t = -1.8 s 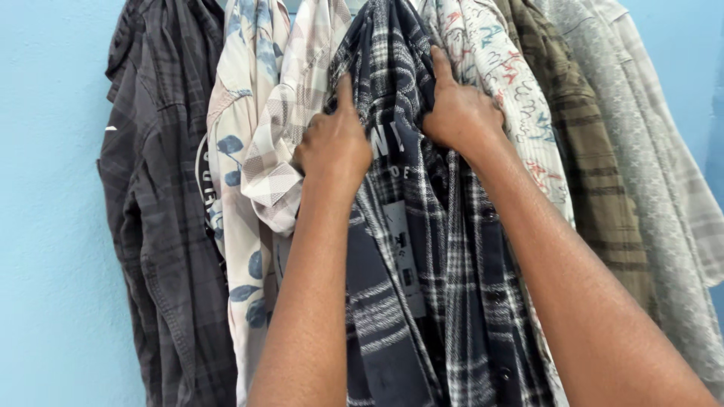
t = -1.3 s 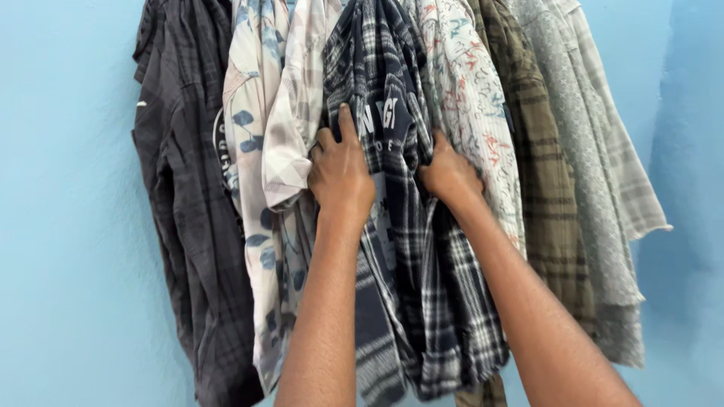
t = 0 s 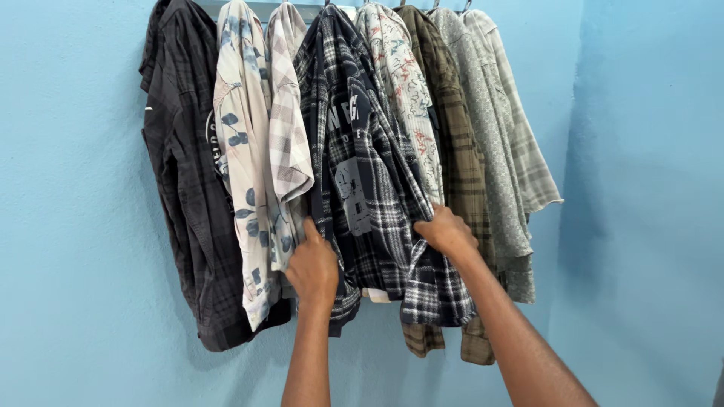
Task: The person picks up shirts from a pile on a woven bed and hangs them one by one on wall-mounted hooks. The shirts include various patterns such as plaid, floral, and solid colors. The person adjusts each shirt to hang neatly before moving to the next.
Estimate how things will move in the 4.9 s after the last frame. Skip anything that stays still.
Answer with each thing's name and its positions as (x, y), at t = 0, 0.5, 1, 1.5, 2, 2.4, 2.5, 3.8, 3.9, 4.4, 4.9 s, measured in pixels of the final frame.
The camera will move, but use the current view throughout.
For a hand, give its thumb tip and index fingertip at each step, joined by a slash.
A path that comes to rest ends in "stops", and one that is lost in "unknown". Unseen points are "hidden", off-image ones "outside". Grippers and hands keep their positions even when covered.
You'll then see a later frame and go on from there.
navy and white plaid shirt: (368, 175) (365, 179) (389, 188) (382, 207) stops
left hand: (321, 242)/(306, 222) (336, 300)/(324, 271) (357, 348)/(346, 316) outside outside outside outside outside outside outside unknown
right hand: (417, 229)/(433, 208) (416, 275)/(435, 236) (447, 318)/(463, 252) (495, 324)/(498, 296) (487, 348)/(488, 324) (432, 383)/(433, 358) (423, 390)/(423, 364) outside outside outside outside

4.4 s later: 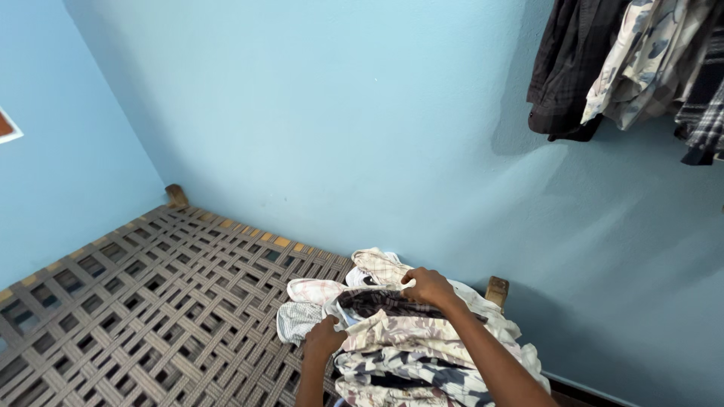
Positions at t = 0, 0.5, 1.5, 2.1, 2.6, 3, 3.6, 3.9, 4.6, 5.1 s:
black and grey striped shirt: hidden outside outside outside outside outside outside (395, 384) (483, 381) outside
left hand: (346, 334)/(335, 320) (373, 393)/(361, 375) outside outside outside outside (357, 386)/(361, 383) (364, 374)/(365, 359) (457, 332)/(464, 337) (547, 315)/(551, 311)
right hand: (403, 295)/(405, 283) (430, 339)/(430, 324) outside outside outside outside (367, 371)/(366, 368) (376, 323)/(379, 321) (476, 288)/(482, 287) (616, 318)/(633, 331)

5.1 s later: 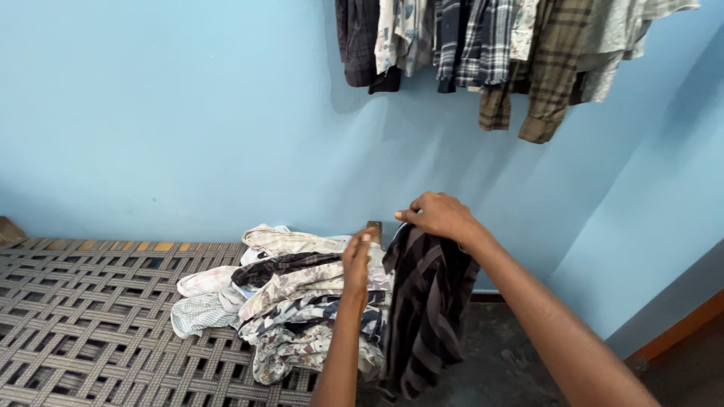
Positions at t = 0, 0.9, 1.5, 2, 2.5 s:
black and grey striped shirt: (428, 305) (462, 302) (501, 258) (527, 235) (620, 207)
left hand: (367, 234)/(375, 231) (443, 210)/(445, 217) (495, 140)/(467, 140) (460, 131)/(441, 119) (616, 46)/(601, 49)
right hand: (397, 218)/(415, 224) (504, 207)/(488, 196) (499, 143)/(485, 131) (592, 61)/(586, 66) (605, 29)/(599, 29)

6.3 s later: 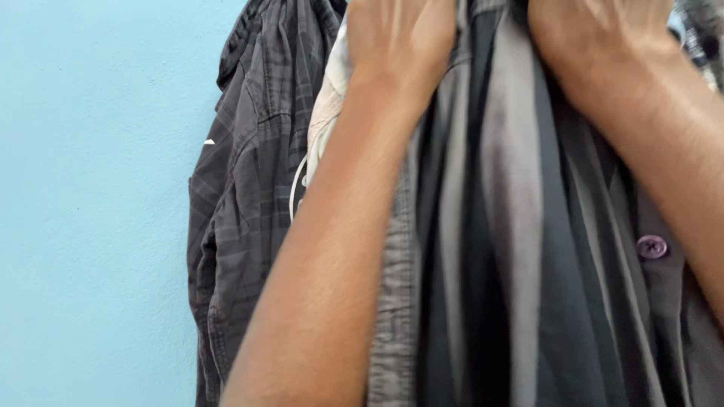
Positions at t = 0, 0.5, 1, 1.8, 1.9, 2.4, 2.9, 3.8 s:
black and grey striped shirt: hidden hidden (523, 190) (500, 205) (498, 209) (498, 245) (486, 264) (463, 303)

